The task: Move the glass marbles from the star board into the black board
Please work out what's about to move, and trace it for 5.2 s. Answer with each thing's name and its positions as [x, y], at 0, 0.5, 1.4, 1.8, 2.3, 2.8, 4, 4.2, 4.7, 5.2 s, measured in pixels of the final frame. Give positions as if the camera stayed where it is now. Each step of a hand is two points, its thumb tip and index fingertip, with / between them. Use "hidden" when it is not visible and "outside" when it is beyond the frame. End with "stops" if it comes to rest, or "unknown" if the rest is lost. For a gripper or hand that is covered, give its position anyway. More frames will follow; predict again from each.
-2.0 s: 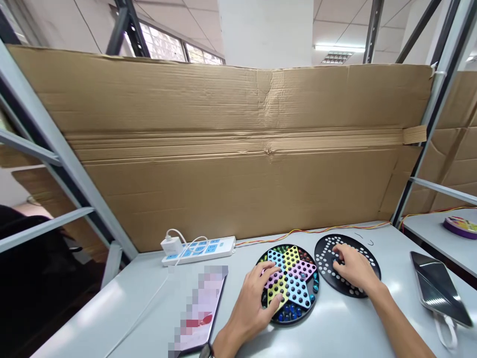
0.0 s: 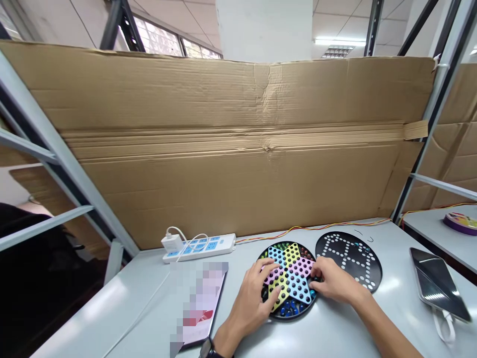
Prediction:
right hand: [314, 284]/[314, 280] [323, 278]/[320, 278] [330, 251]/[329, 251] [322, 279]/[317, 272] [321, 272]/[318, 270] [319, 272]/[318, 275] [313, 257]/[306, 256] [315, 255]/[309, 256] [319, 261]/[316, 264] [318, 264]/[312, 268]

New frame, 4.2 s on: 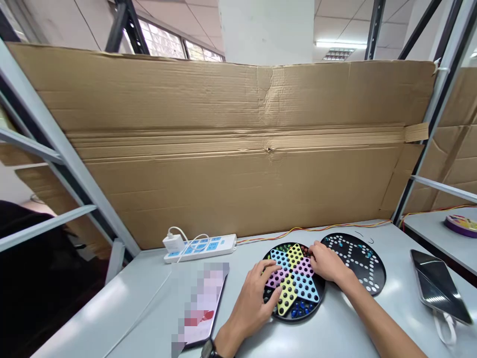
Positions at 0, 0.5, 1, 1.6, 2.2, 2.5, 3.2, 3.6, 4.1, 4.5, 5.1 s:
right hand: [316, 256]/[310, 257] [320, 262]/[316, 265] [318, 265]/[312, 269] [316, 263]/[314, 269] [315, 266]/[310, 271] [315, 263]/[312, 266] [313, 262]/[309, 261] [316, 265]/[309, 266] [315, 264]/[310, 266] [317, 265]/[311, 270] [323, 267]/[317, 271]

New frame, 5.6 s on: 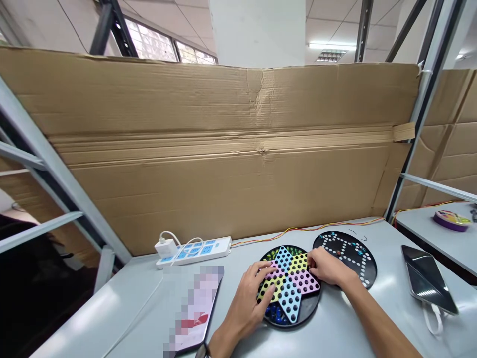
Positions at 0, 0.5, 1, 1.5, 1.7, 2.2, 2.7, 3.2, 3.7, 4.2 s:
left hand: [274, 285]/[277, 272] [274, 285]/[277, 272] [274, 285]/[277, 272] [274, 286]/[278, 273] [274, 287]/[278, 274] [274, 286]/[279, 274] [274, 286]/[278, 274] [274, 286]/[278, 274] [272, 284]/[276, 272] [274, 312]/[276, 316]
right hand: [317, 271]/[313, 273] [318, 273]/[313, 271] [321, 259]/[319, 258] [320, 276]/[316, 270] [319, 275]/[317, 270] [322, 255]/[323, 258] [319, 276]/[314, 275] [328, 249]/[326, 249] [305, 258]/[295, 255] [304, 259]/[298, 257]

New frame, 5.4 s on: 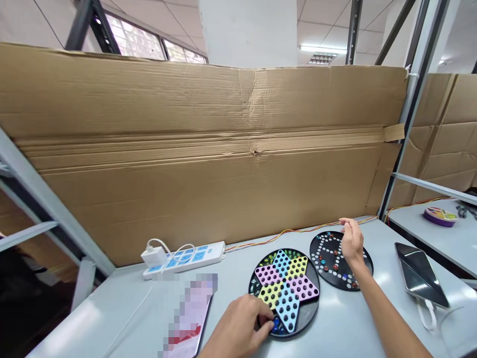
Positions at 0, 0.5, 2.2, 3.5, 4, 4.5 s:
dark blue glass marble: hidden hidden hidden [302, 267] [319, 250] hidden
left hand: [268, 324]/[271, 332] [254, 294]/[256, 301] [266, 328]/[274, 326] [294, 268]/[302, 270] [260, 324]/[265, 324] [282, 278]/[282, 278]
right hand: [347, 224]/[339, 221] [343, 224]/[335, 223] [311, 244]/[307, 249] [292, 247]/[291, 258] [317, 231]/[310, 238] unknown

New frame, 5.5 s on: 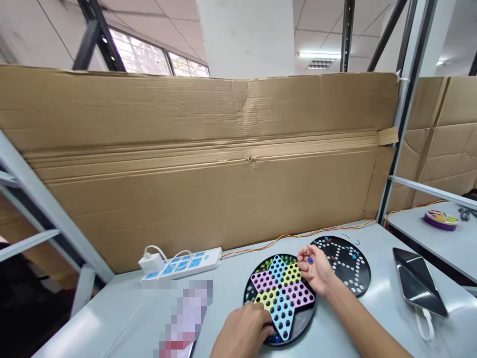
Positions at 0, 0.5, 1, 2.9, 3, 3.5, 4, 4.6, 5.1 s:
dark blue glass marble: [311, 261] [311, 260] [305, 264] [300, 267] [300, 266] [293, 277] hidden hidden hidden
blue glass marble: hidden hidden [263, 309] [305, 269] [305, 268] [299, 276] hidden hidden hidden
right hand: [305, 245]/[303, 252] [306, 245]/[302, 252] [296, 249]/[295, 259] [296, 250]/[294, 261] [296, 251]/[294, 261] [290, 256]/[286, 270] [310, 240]/[315, 253] [316, 244]/[318, 250] [309, 250]/[311, 257]

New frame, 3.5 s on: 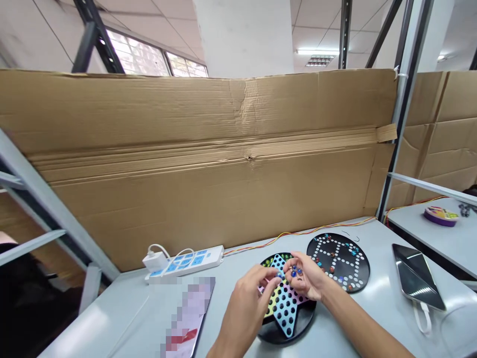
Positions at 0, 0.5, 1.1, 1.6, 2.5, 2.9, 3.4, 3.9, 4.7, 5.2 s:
round star checkers board: [282, 295] [282, 295] [282, 295] [282, 295] [282, 295] [282, 295] [281, 297] [283, 302] stops
green glass marble: hidden hidden hidden hidden hidden hidden hidden hidden [265, 272] [292, 252]
left hand: [278, 277]/[282, 279] [276, 247]/[279, 245] [261, 269]/[267, 270] [261, 270]/[268, 270] [263, 267]/[272, 268] [266, 267]/[271, 266] [267, 265]/[273, 265] [264, 274]/[268, 269] [262, 278]/[268, 272] [291, 255]/[297, 252]
right hand: [290, 253]/[286, 267] [310, 238]/[315, 249] [316, 241]/[319, 247] [309, 247]/[312, 254] [306, 247]/[309, 255] [306, 247]/[309, 254] [306, 246]/[309, 253] [306, 247]/[309, 254] [305, 248]/[308, 255] [296, 240]/[290, 258]

